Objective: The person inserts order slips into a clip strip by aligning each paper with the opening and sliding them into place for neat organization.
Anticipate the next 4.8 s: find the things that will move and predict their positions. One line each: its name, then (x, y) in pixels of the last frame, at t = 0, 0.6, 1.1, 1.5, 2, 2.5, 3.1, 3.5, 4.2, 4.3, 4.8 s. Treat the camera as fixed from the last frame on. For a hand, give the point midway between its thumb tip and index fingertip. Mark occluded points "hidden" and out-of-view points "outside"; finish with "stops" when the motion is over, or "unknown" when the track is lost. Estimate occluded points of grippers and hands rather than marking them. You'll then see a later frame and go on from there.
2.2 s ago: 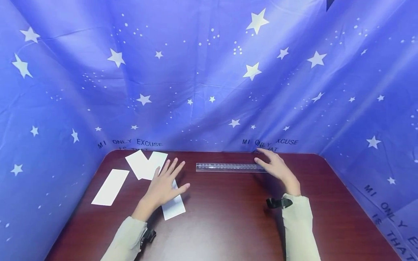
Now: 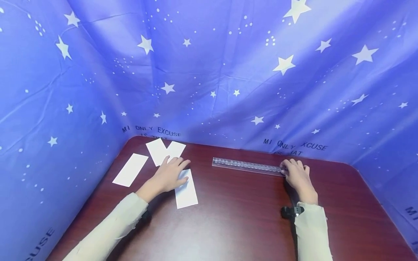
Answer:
white paper order slip: (185, 188) (186, 189) (186, 190) (186, 189) (186, 189) (187, 189) (187, 189) (187, 189) (189, 189) (190, 189) (201, 189)
left hand: (194, 170) (196, 182) (200, 184) (197, 184) (197, 184) (197, 184) (197, 184) (197, 186) (198, 185) (199, 185) (208, 182)

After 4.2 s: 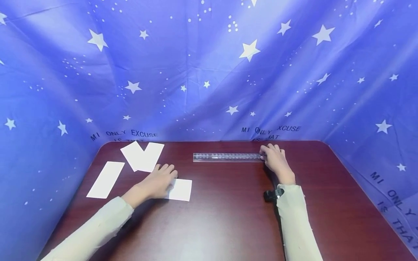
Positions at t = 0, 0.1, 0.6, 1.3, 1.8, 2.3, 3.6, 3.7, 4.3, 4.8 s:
white paper order slip: (170, 189) (171, 189) (182, 188) (225, 177) (247, 174) (266, 175) (268, 171) stops
left hand: (179, 184) (180, 183) (189, 180) (228, 169) (245, 171) (263, 173) (261, 168) stops

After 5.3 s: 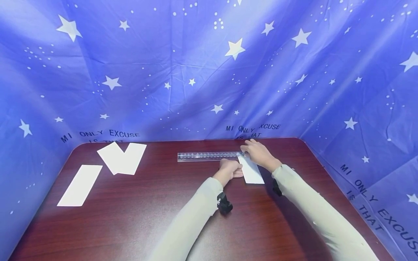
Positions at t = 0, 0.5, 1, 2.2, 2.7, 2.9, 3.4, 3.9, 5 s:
white paper order slip: (250, 169) (249, 168) (249, 169) (243, 169) (238, 169) stops
left hand: (246, 166) (244, 166) (244, 167) (239, 167) (232, 167) stops

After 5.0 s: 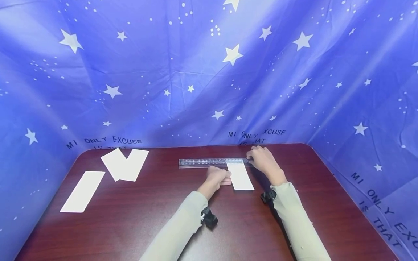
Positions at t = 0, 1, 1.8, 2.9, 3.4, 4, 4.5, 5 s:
white paper order slip: (239, 175) (238, 175) (238, 175) (236, 174) (234, 175) (231, 175) stops
left hand: (235, 174) (233, 173) (233, 174) (231, 173) (229, 173) (227, 174) (226, 173) (224, 173)

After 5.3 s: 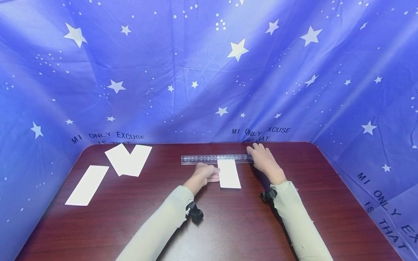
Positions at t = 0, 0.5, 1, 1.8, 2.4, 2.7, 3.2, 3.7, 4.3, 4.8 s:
white paper order slip: (229, 173) (226, 172) (225, 172) (224, 172) (223, 172) (220, 171) (217, 172) stops
left hand: (225, 171) (222, 171) (220, 171) (219, 170) (219, 171) (216, 171) (213, 171) stops

